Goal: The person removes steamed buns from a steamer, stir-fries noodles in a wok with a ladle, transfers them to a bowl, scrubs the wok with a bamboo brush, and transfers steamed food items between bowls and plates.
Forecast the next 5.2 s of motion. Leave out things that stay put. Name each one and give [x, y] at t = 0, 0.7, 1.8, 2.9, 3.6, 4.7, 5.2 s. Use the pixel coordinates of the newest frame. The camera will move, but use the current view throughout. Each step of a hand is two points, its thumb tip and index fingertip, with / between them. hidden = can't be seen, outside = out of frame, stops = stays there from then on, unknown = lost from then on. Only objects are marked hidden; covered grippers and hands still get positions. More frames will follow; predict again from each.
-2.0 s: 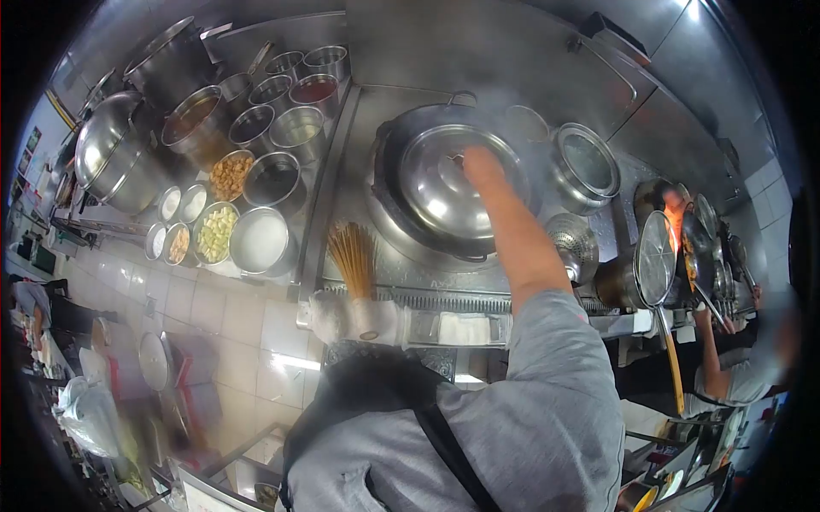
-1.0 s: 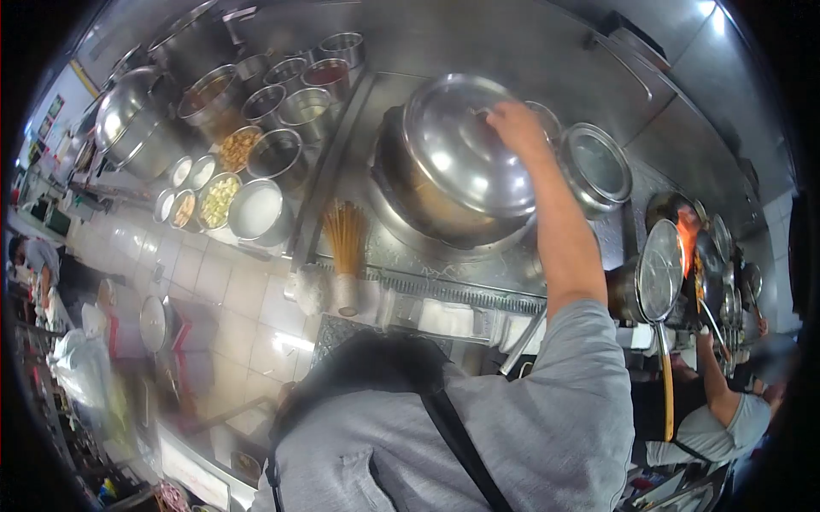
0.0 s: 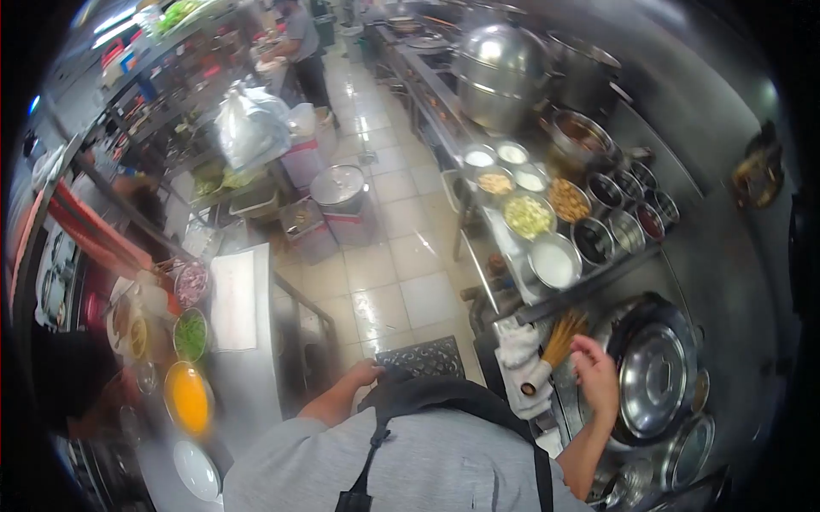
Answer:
left hand: [384, 370]/[377, 368] [269, 282]/[247, 267] [323, 248]/[315, 241] [358, 175]/[359, 180] [389, 144]/[392, 148] [255, 226]/[249, 229] [233, 258]/[224, 260]
right hand: [575, 357]/[576, 340] [384, 324]/[391, 310] [387, 229]/[389, 225] [394, 136]/[397, 139] [428, 102]/[431, 106] [357, 146]/[355, 149] [321, 202]/[317, 206]

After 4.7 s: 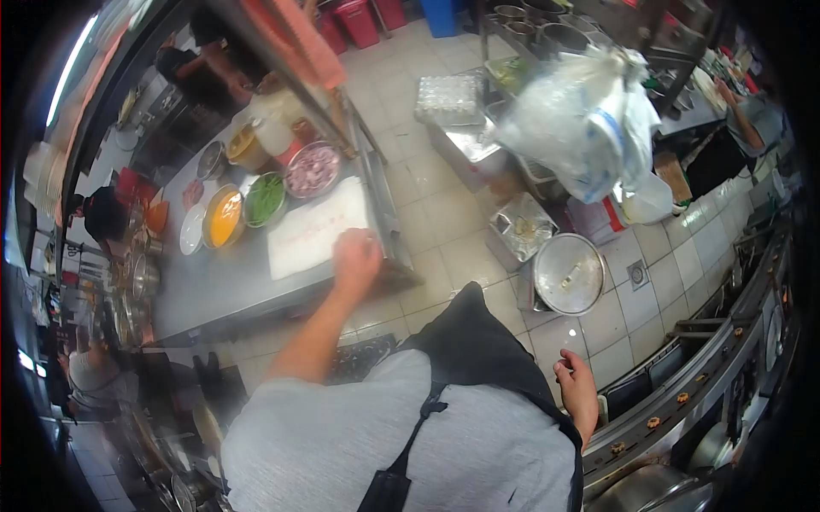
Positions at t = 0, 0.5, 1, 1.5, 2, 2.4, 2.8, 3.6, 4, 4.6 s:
large white towel: [315, 230] [315, 230] [299, 241] [404, 309] [473, 373] [518, 399] [602, 463] outside outside hidden
left hand: [380, 244]/[375, 237] [333, 229]/[329, 216] [347, 222]/[346, 220] [403, 302]/[407, 294] [492, 374]/[507, 368] [508, 401]/[530, 386] [662, 432]/[673, 439] unknown
right hand: [558, 367]/[563, 354] [431, 342]/[439, 327] [435, 345]/[444, 328] [435, 328]/[447, 315] [497, 408]/[531, 393] [537, 426]/[533, 419] [581, 496]/[591, 475] outside outside unknown

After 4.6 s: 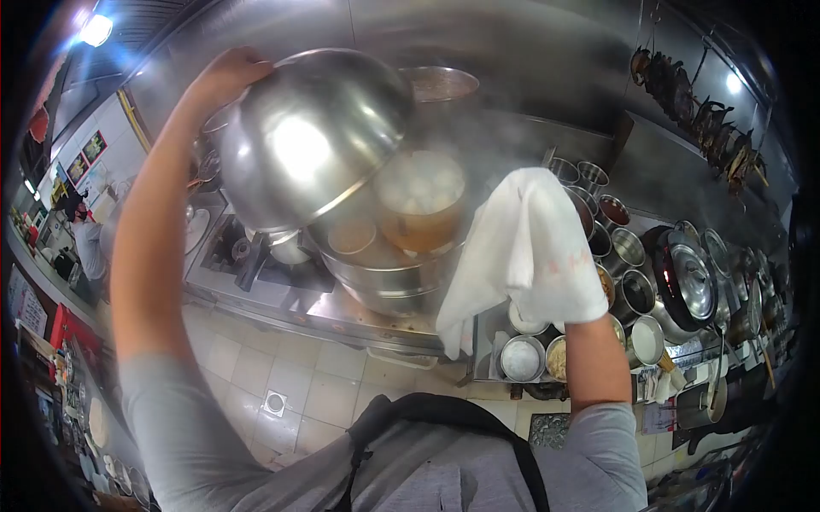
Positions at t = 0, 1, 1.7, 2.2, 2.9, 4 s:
large white towel: [525, 253] [484, 236] [512, 183] [498, 221] [491, 237] [503, 382]
domed steel steamer lid: [314, 138] [196, 262] [206, 266] [199, 313] [210, 270] [387, 189]
bamboo basket of buns: [420, 192] [393, 191] [408, 131] [410, 185] [405, 195] hidden
left hand: [269, 67]/[263, 69] [148, 213]/[146, 209] [155, 222]/[153, 218] [149, 275]/[148, 268] [152, 213]/[150, 207] [382, 123]/[375, 110]
right hand: [525, 232]/[526, 190] [454, 191]/[453, 200] [481, 139]/[483, 148] [477, 189]/[478, 188] [467, 207]/[468, 204] [499, 366]/[509, 331]

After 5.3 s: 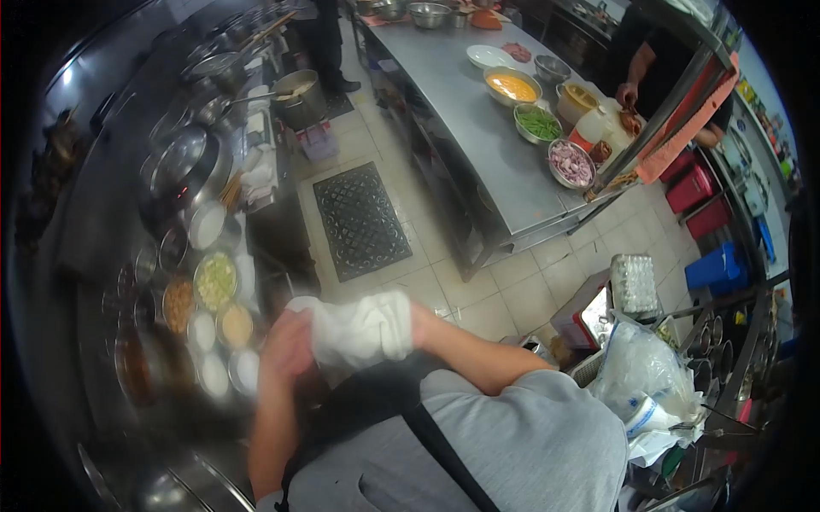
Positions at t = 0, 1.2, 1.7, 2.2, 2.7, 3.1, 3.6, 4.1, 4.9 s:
large white towel: [359, 329] [468, 74] [528, 102] [505, 145] [515, 172] [515, 161] stops
small white cloth: [259, 183] [259, 183] [259, 183] [259, 183] [259, 183] [259, 183] [259, 183] [259, 183] [301, 192]
left hand: [302, 309]/[319, 301] [427, 0]/outside [504, 26]/[508, 26] [452, 97]/[455, 99] [496, 162]/[511, 145] [488, 140]/[495, 120] [352, 143]/[343, 143] [260, 125]/[252, 127] [285, 191]/[285, 200]
right hand: [372, 293]/[351, 307] [542, 63]/[552, 60] [605, 108]/[608, 107] [530, 187]/[526, 186] [506, 190]/[528, 181] [522, 183]/[534, 176] [409, 117]/[406, 115] [335, 123]/[335, 126] [169, 166]/[167, 165]

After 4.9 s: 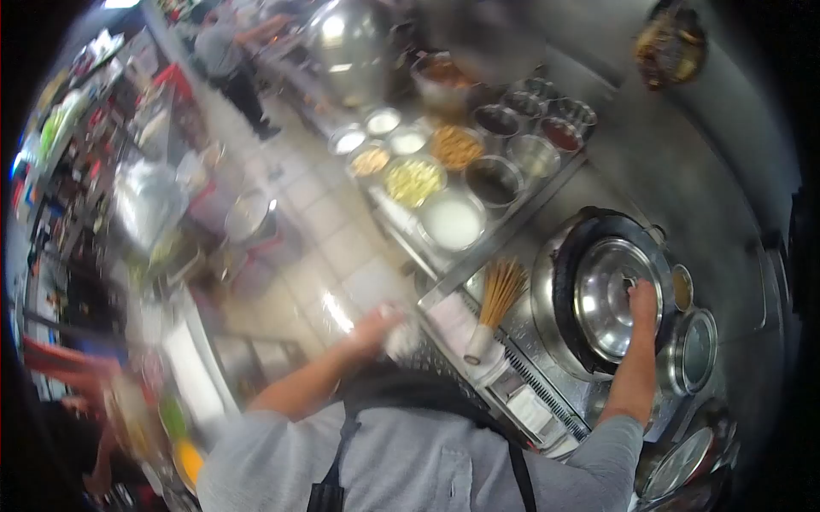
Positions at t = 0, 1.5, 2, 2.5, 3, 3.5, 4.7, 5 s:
round steel wok lid: [618, 297] [398, 249] [422, 240] hidden hidden hidden hidden hidden
long steel ladle: [595, 441] [595, 441] [595, 441] [595, 441] [603, 438] [649, 371] [545, 93] [544, 91]
left hand: [398, 315]/[400, 310] [184, 358]/[178, 357] [178, 360]/[173, 364] [205, 337]/[198, 331] [235, 310]/[227, 302] [461, 406]/[457, 400] [306, 322]/[310, 327] [314, 323]/[314, 327]
right hand: [630, 288]/[636, 288] [407, 234]/[414, 235] [436, 239]/[438, 243] [357, 354]/[360, 350] [546, 460]/[546, 467] [597, 467]/[601, 461] [530, 101]/[528, 110] [528, 102]/[524, 110]

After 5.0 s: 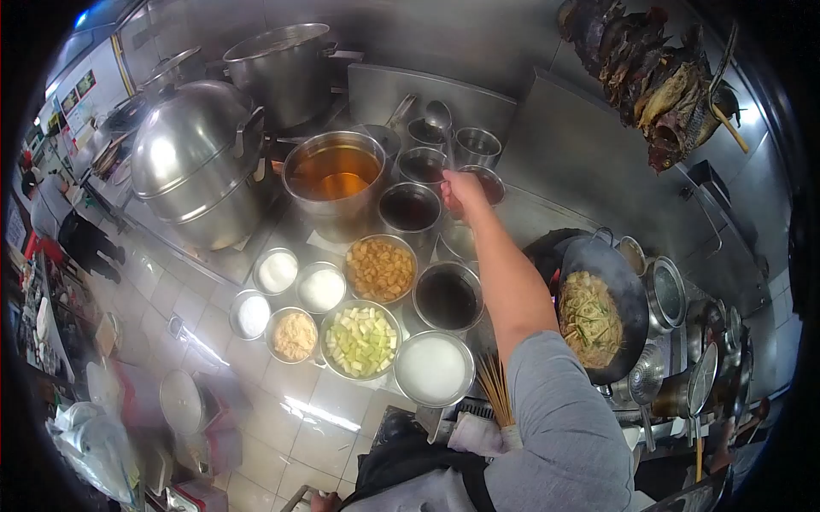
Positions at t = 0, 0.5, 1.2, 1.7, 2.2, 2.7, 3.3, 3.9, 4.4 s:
small white cloth: hidden hidden hidden [491, 468] [521, 470] [552, 467] [542, 464] [457, 510] [589, 414]
long steel ladle: [445, 138] [459, 136] [659, 351] [687, 386] [665, 361] [647, 353] [636, 361] [643, 366] [648, 369]
left hand: [335, 491]/[337, 494] [338, 491]/[333, 486] [420, 481]/[413, 473] [498, 471]/[487, 461] [534, 464]/[526, 461] [562, 456]/[555, 462] [548, 459]/[545, 459] [442, 493]/[457, 499] [589, 402]/[596, 400]
right hand: [444, 171]/[445, 184] [458, 172]/[457, 179] [645, 399]/[634, 392] [661, 432]/[653, 424] [641, 398]/[638, 399] [636, 386]/[631, 381] [641, 404]/[641, 389] [634, 401]/[633, 390] [633, 408]/[635, 398]

